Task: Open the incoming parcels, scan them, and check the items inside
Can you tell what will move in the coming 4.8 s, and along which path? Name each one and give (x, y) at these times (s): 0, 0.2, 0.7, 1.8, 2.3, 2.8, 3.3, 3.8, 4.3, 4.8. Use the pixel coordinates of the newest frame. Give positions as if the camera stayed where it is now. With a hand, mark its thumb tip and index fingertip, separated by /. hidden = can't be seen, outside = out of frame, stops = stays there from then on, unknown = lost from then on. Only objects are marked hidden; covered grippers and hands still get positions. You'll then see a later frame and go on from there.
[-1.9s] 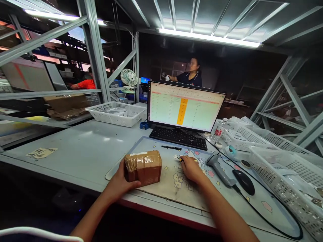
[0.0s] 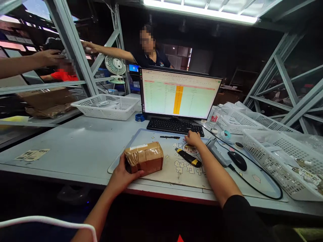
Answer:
small taped cardboard box: (144, 159) (145, 160) (145, 160) (144, 156) (143, 155) (146, 155) (144, 158) (135, 159) (152, 163) (149, 163)
black and yellow utility knife: (188, 157) (190, 158) (170, 149) (173, 148) (167, 149) (161, 153) (161, 157) (169, 154) (169, 153) (166, 152)
left hand: (142, 168)/(126, 150) (142, 169)/(126, 150) (142, 174)/(124, 153) (143, 169)/(123, 146) (142, 163)/(142, 145) (148, 164)/(151, 146) (147, 165)/(153, 147) (141, 166)/(126, 143) (150, 174)/(133, 142) (147, 180)/(130, 149)
right hand: (185, 137)/(187, 137) (181, 154)/(183, 149) (169, 147)/(171, 153) (171, 145)/(176, 152) (166, 153)/(165, 147) (162, 157)/(162, 145) (167, 162)/(164, 160) (165, 158)/(163, 151) (167, 153)/(163, 147) (157, 155)/(165, 155)

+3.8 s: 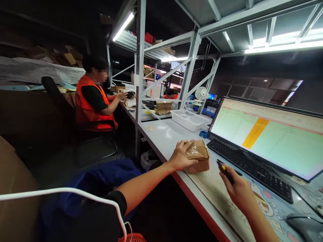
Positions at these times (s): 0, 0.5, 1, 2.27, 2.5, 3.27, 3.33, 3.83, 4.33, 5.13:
small taped cardboard box: (196, 156) (207, 168) (205, 167) (200, 165) (200, 165) (202, 166) (202, 165) (200, 167) (201, 171) (201, 172)
black and yellow utility knife: (226, 173) (227, 172) (226, 167) (204, 155) (204, 155) (239, 181) (244, 177) (255, 194) (269, 219) (269, 219)
left hand: (199, 164)/(195, 141) (203, 176)/(198, 144) (200, 176)/(194, 148) (200, 176)/(193, 147) (199, 177)/(193, 147) (199, 173)/(194, 148) (199, 170)/(194, 149) (200, 162)/(199, 152) (201, 169)/(202, 159) (201, 171)/(202, 161)
right hand: (221, 174)/(220, 167) (224, 171)/(222, 164) (216, 164)/(221, 171) (204, 157)/(211, 160) (203, 158)/(211, 161) (231, 178)/(242, 188) (235, 176)/(245, 186) (231, 175)/(232, 173) (202, 151)/(199, 160) (201, 155)/(200, 163)

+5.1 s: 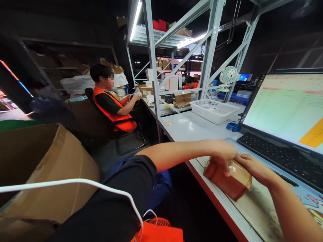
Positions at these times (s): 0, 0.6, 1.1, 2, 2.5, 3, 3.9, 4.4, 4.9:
left hand: (229, 176)/(230, 163) (229, 173)/(232, 163) (226, 176)/(228, 158) (221, 168)/(228, 163) (214, 183)/(217, 179) (217, 187)/(220, 181) (224, 166)/(218, 155) (222, 170)/(222, 164) (223, 171)/(230, 165)
right hand: (228, 156)/(227, 165) (228, 157)/(228, 164) (227, 157)/(228, 164) (227, 156)/(230, 165) (225, 162)/(226, 157) (232, 153)/(230, 157) (248, 156)/(252, 162) (243, 167)/(251, 171) (243, 167)/(250, 169)

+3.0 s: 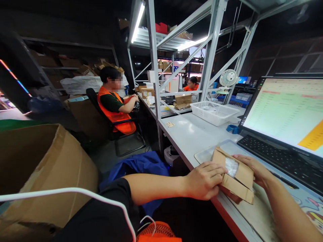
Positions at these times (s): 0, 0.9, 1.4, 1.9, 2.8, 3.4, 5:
small taped cardboard box: (233, 176) (233, 178) (233, 179) (233, 177) (231, 172) (225, 173) (232, 178)
white plastic wrap bundle: (231, 166) (231, 166) (231, 166) (235, 171) (206, 128) hidden hidden
left hand: (219, 188)/(221, 183) (226, 168)/(219, 157) (223, 172)/(223, 166) (224, 173)/(231, 167) (197, 124)/(198, 134) (208, 146)/(202, 146) (211, 173)/(215, 170)
right hand: (233, 155)/(231, 159) (250, 158)/(253, 164) (244, 169)/(252, 173) (244, 169)/(251, 171) (245, 165)/(254, 173) (237, 164)/(236, 153) (247, 169)/(244, 159)

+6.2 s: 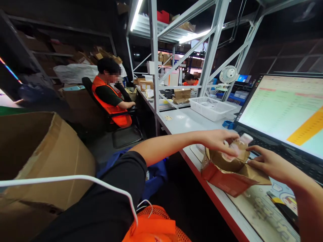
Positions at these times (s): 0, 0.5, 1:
small bottle with white cap: (238, 145) (207, 129) (206, 127)
left hand: (237, 156)/(238, 148) (213, 133)/(208, 131) (212, 133)/(207, 127)
right hand: (246, 162)/(243, 153) (252, 162)/(248, 154) (252, 162)/(250, 154)

